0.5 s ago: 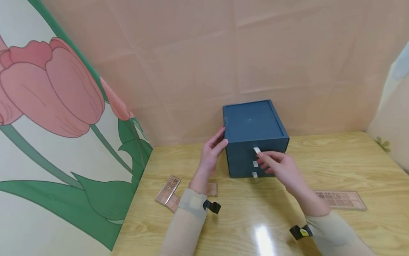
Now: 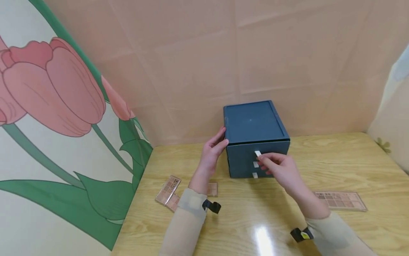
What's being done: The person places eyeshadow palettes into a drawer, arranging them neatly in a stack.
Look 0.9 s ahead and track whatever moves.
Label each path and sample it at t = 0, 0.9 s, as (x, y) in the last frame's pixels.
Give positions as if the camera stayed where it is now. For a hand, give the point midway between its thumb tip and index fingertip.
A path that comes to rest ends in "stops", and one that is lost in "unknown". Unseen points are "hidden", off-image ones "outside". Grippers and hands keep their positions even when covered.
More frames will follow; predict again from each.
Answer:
blue top drawer with white pull tab: (258, 151) (262, 159)
right hand: (267, 158) (273, 179)

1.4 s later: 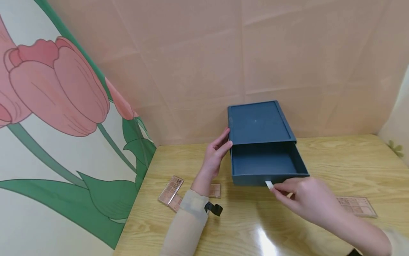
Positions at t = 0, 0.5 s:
right hand: (279, 193) (290, 201)

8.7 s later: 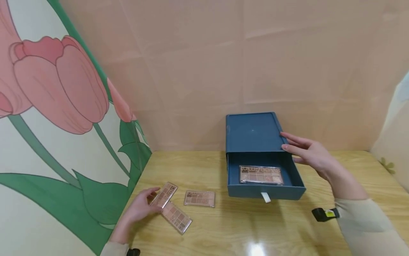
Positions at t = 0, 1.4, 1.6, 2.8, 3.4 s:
pink eyeshadow palette: (164, 197) (162, 194) (162, 194) (171, 180) (212, 165)
left hand: (169, 199) (163, 200) (163, 200) (172, 186) (209, 172)

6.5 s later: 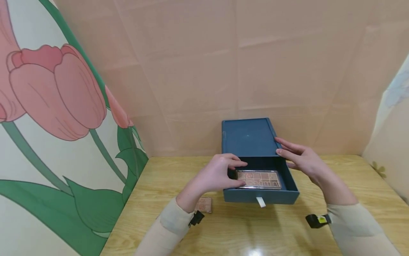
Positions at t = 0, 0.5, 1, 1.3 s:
left hand: (254, 175) (250, 172) (221, 171) (201, 181)

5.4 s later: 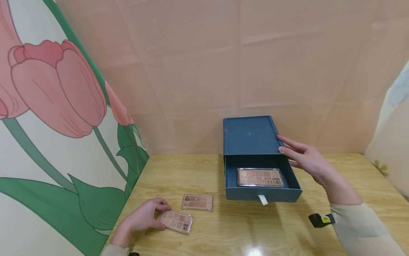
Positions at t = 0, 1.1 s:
pink eyeshadow palette: (176, 221) (181, 203)
left hand: (177, 220) (182, 206)

